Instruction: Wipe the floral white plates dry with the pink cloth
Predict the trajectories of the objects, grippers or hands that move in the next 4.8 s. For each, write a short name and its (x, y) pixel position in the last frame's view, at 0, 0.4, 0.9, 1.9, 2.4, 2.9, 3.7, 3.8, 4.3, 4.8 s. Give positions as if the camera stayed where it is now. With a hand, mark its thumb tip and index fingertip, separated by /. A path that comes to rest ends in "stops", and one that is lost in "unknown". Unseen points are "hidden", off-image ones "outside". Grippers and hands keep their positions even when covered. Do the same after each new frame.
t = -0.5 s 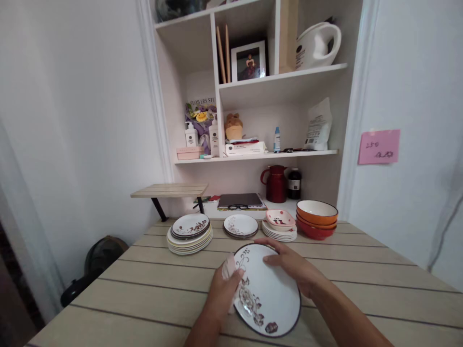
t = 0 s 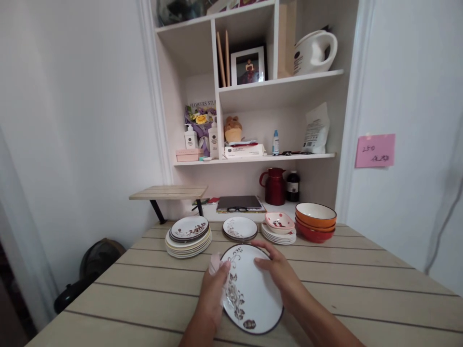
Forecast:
white floral plate with dark rim: (250, 288) (248, 283) (249, 268) (256, 283) (245, 263) (246, 272) (249, 280) (247, 279) (248, 265) (248, 269)
pink cloth: (216, 265) (214, 266) (219, 271) (221, 270) (219, 271) (217, 269) (217, 265) (215, 265) (222, 273) (219, 272)
right hand: (256, 260)/(252, 244) (256, 259)/(256, 241) (261, 253)/(266, 239) (261, 260)/(255, 240) (259, 253)/(264, 240) (257, 256)/(254, 240) (255, 255)/(255, 240) (255, 255)/(256, 240) (261, 251)/(264, 239) (257, 248)/(250, 245)

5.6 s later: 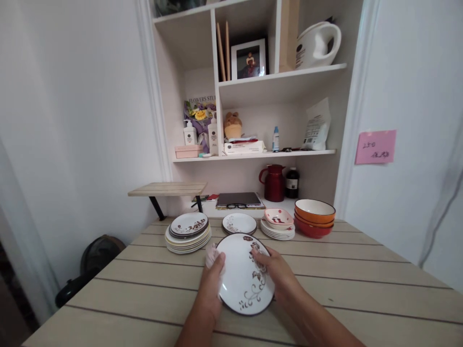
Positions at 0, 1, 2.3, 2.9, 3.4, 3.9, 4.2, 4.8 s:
white floral plate with dark rim: (245, 274) (251, 272) (246, 267) (246, 263) (260, 248) (251, 262) (246, 267) (244, 265)
pink cloth: (212, 258) (219, 262) (215, 260) (219, 263) (221, 259) (223, 251) (244, 259) (258, 272)
left hand: (228, 254)/(227, 247) (234, 258)/(231, 252) (230, 255)/(221, 245) (233, 254)/(232, 247) (228, 253)/(226, 253) (232, 255)/(219, 241) (257, 287)/(239, 246) (250, 288)/(268, 274)
right hand: (249, 250)/(248, 248) (256, 249)/(250, 243) (257, 247)/(251, 240) (256, 246)/(257, 243) (272, 244)/(273, 243) (261, 248)/(258, 249) (258, 247)/(253, 249) (259, 244)/(253, 246)

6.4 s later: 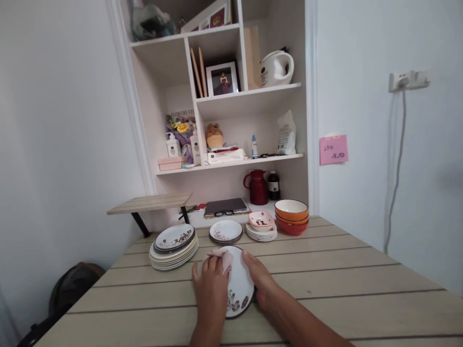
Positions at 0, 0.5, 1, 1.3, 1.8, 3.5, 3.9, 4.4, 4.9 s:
white floral plate with dark rim: (229, 281) (229, 281) (233, 275) (230, 279) (236, 268) stops
pink cloth: (224, 259) (248, 286) (233, 270) (240, 266) (241, 271) (225, 261) (241, 272) (227, 265) (241, 274)
left hand: (223, 268)/(225, 258) (246, 300)/(258, 286) (227, 283)/(240, 274) (233, 282)/(247, 266) (235, 285)/(244, 273) (220, 271)/(224, 259) (234, 281)/(243, 267) (224, 273)/(228, 261) (233, 284)/(242, 268)
right hand: (239, 250)/(234, 255) (241, 247)/(236, 255) (245, 248)/(241, 252) (240, 249)/(236, 252) (249, 246)/(247, 247) (246, 250)/(241, 251) (248, 249)/(244, 249) stops

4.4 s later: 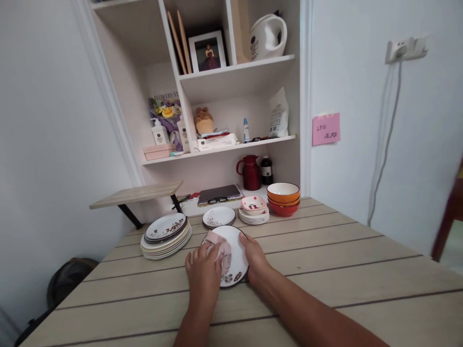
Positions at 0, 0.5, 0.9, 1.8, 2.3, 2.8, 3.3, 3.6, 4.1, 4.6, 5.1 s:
white floral plate with dark rim: (225, 256) (226, 255) (225, 258) (221, 262) (227, 252) (219, 269) (226, 254) (227, 252) (224, 256) (225, 257) (221, 264)
pink cloth: (219, 250) (233, 256) (220, 252) (223, 251) (229, 256) (220, 250) (220, 256) (232, 256) (232, 259) (215, 252) (225, 252)
left hand: (216, 257)/(220, 246) (225, 267)/(234, 251) (216, 259)/(221, 246) (219, 260)/(225, 243) (223, 264)/(231, 250) (215, 256)/(220, 239) (218, 261)/(220, 248) (229, 266)/(227, 242) (228, 273)/(238, 261) (214, 258)/(218, 248) (222, 261)/(229, 243)
right hand: (238, 234)/(234, 233) (240, 234)/(236, 232) (236, 235)/(234, 232) (231, 236)/(228, 235) (240, 231)/(238, 231) (227, 239)/(224, 238) (239, 234)/(236, 232) (241, 233)/(238, 230) (236, 233)/(233, 232) (236, 233)/(234, 232) (230, 236)/(228, 236)

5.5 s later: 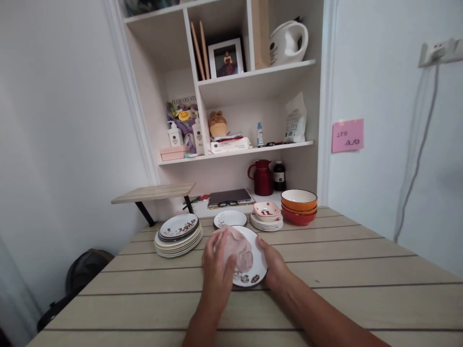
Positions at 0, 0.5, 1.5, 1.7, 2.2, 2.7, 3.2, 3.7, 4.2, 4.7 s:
white floral plate with dark rim: (241, 256) (243, 254) (237, 264) (238, 261) (239, 263) stops
pink cloth: (235, 249) (233, 248) (227, 261) (234, 250) (227, 256) (231, 270) (245, 272) (240, 257) (232, 257) (233, 266)
left hand: (229, 255)/(225, 233) (217, 244)/(219, 238) (226, 253)/(235, 250) (227, 254)/(235, 248) (228, 252)/(236, 251) stops
right hand: (254, 237)/(246, 239) (254, 236)/(244, 240) (236, 271)/(225, 250) (246, 259)/(240, 249) (235, 264)/(224, 249) (238, 276)/(226, 268) (253, 279)/(241, 271) (249, 263)/(240, 256) (242, 263)/(232, 255) (242, 272)/(231, 263)

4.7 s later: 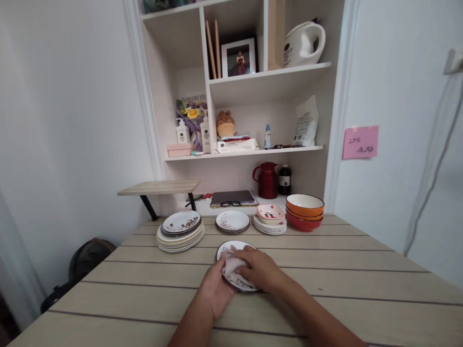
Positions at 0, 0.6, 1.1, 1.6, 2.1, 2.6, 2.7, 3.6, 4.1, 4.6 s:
pink cloth: (234, 265) (237, 266) (244, 268) (239, 255) (233, 258) (240, 267) (233, 259) (235, 255) (234, 269) (243, 266)
right hand: (243, 272)/(232, 262) (246, 274)/(235, 262) (252, 274)/(240, 261) (251, 259)/(241, 248) (241, 266)/(230, 257) (250, 274)/(238, 264) (243, 266)/(232, 256) (243, 261)/(237, 247) (242, 274)/(232, 261) (251, 269)/(243, 259)

